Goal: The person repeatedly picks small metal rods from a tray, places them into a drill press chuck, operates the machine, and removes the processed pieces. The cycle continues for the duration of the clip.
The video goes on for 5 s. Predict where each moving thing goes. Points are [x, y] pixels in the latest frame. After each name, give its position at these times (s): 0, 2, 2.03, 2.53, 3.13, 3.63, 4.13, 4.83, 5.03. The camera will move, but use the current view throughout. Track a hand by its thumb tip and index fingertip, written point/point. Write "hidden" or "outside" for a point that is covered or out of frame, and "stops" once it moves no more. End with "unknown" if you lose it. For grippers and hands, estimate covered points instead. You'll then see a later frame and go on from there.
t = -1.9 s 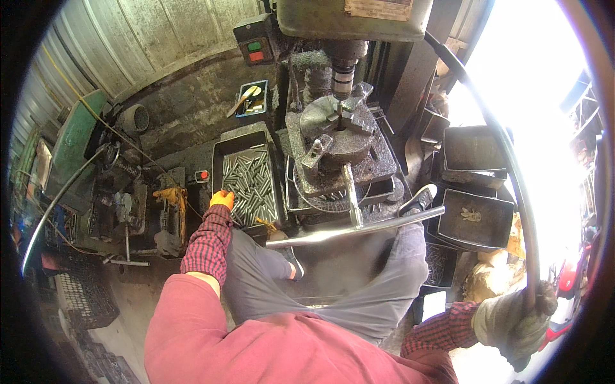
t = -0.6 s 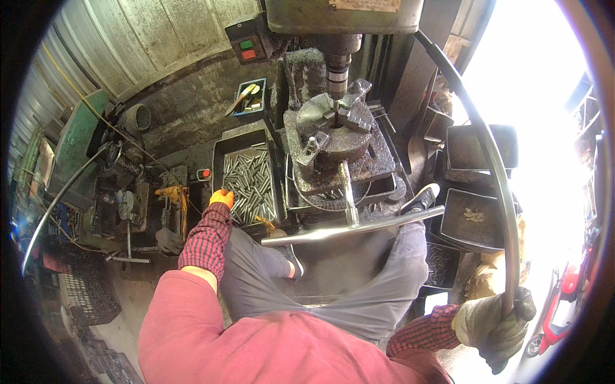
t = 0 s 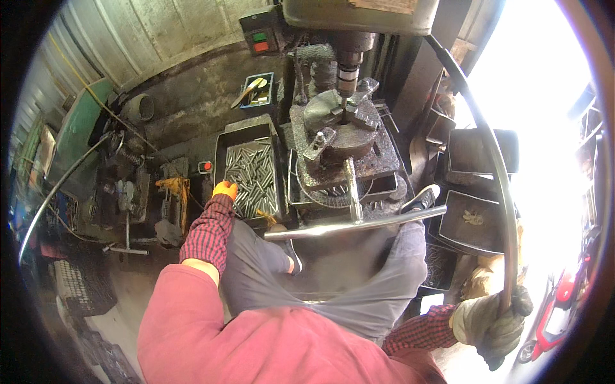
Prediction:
long metal drill press feed lever: [495, 154] [555, 235] [556, 234] [558, 213] [562, 166] [572, 161] [582, 179] stops
left hand: [235, 185]/[231, 186] [229, 168]/[231, 173] [228, 167]/[230, 172] [232, 181]/[230, 177] [239, 179]/[238, 179] [239, 180]/[237, 180] [212, 172]/[209, 168] [310, 231]/[309, 216] [314, 235]/[314, 227]

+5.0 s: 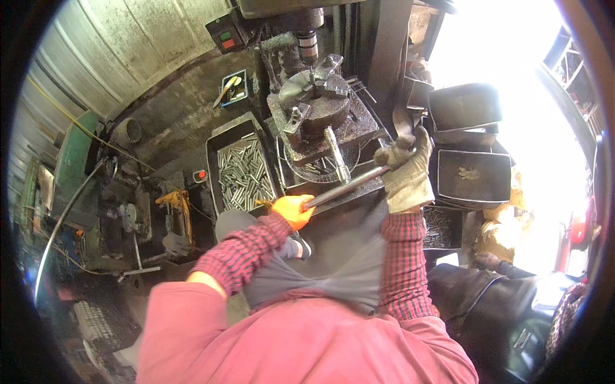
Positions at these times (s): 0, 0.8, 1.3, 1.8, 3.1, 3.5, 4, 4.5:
T-handle chuck wrench: [347, 186] [354, 149] [338, 158] [346, 172] stops
small metal rod: [314, 90] [313, 81] [312, 79] [270, 71] hidden hidden hidden hidden
left hand: [313, 210]/[312, 203] [314, 84]/[310, 85] [313, 84]/[311, 84] [257, 71]/[263, 72] [266, 147]/[260, 148] [224, 62]/[211, 51] [223, 51]/[199, 43] [200, 249]/[199, 249]
right hand: [424, 130]/[408, 143] [343, 164]/[344, 141] [318, 225]/[330, 159] [402, 215]/[413, 192] [391, 247]/[397, 219] [386, 246]/[395, 218] [404, 264]/[411, 237] [432, 254]/[386, 250]

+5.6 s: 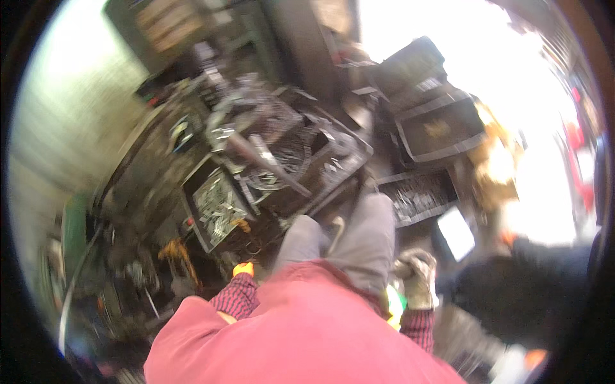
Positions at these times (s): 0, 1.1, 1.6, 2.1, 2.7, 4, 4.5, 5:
left hand: [250, 262]/[250, 264] [284, 195]/[280, 197] [399, 187]/[391, 186] [471, 218]/[461, 215] [509, 197]/[501, 195] [577, 201]/[575, 200] [592, 194]/[591, 192] [595, 193]/[594, 192]
right hand: [404, 260]/[404, 261] [439, 202]/[428, 199] [501, 260]/[494, 254] [500, 298]/[493, 287] [541, 295]/[537, 288] unknown

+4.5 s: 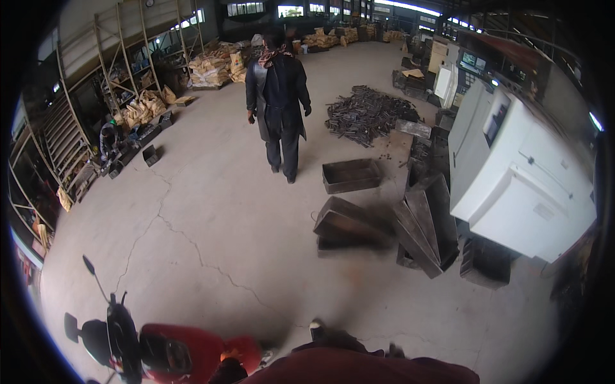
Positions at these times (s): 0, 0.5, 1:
left hand: [238, 347]/[234, 350] [225, 272]/[223, 275] [225, 153]/[223, 158]
right hand: [390, 337]/[385, 344] [347, 208]/[348, 204] [327, 170]/[324, 175]

